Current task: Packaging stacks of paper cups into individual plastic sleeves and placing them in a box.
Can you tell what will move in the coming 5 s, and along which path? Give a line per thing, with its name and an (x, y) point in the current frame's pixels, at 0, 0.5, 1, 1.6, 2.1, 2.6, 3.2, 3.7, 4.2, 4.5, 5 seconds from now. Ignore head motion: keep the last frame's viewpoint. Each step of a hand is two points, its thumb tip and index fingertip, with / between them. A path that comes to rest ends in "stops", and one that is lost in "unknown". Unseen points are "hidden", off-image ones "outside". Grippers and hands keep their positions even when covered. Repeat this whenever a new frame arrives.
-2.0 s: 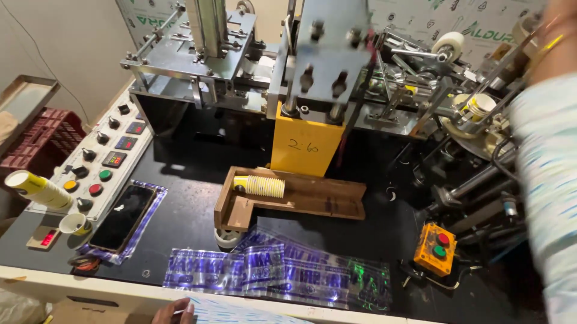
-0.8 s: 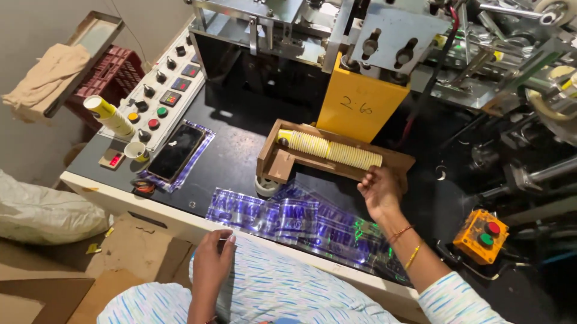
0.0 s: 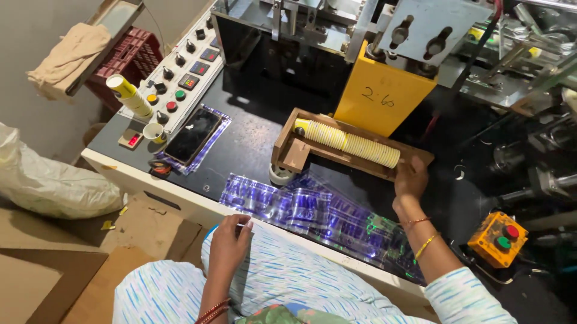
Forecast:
clear plastic sleeve with purple print: (320, 214) (320, 214) (317, 205) (297, 213) (297, 217) (314, 225) (359, 221) (320, 206) (308, 248) (281, 243) (294, 258)
left hand: (250, 223)/(247, 220) (251, 224)/(248, 220) (257, 225)/(254, 216) (257, 218)/(254, 209) (300, 240)/(299, 229) (320, 246)/(315, 213) (302, 223)/(306, 209) (243, 200)/(250, 200) (344, 258)/(315, 211) (299, 240)/(302, 229) (290, 248)/(292, 250)
right hand: (403, 160)/(410, 156) (330, 189)/(332, 181) (317, 190)/(315, 186) (325, 249)/(331, 232) (325, 244)/(334, 239) (328, 232)/(337, 228) (373, 191)/(365, 183) (402, 200)/(398, 187) (332, 198)/(313, 203) (323, 225)/(313, 214) (309, 235)/(304, 228)

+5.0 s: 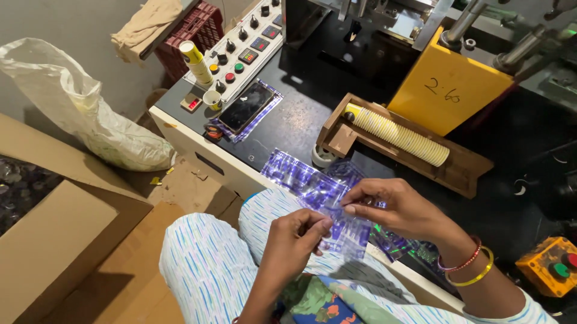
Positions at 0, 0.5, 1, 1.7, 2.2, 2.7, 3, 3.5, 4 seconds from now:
clear plastic sleeve with purple print: (341, 225) (339, 224) (336, 229) (325, 212) (322, 212) (321, 212) (318, 221) (302, 206) (305, 203)
left hand: (327, 223)/(328, 226) (331, 221)/(323, 235) (335, 224)/(320, 233) (310, 216)/(308, 208) (313, 212)/(313, 193) (314, 219)/(318, 198) (311, 219)/(312, 210) (261, 196)/(267, 194) (261, 197)/(268, 197)
right hand: (350, 213)/(344, 207) (346, 207)/(342, 201) (338, 212)/(342, 213) (333, 210)/(335, 206) (327, 215)/(330, 209) (324, 218)/(329, 214) (322, 220)/(326, 219) (415, 171)/(412, 166) (452, 163)/(450, 157)

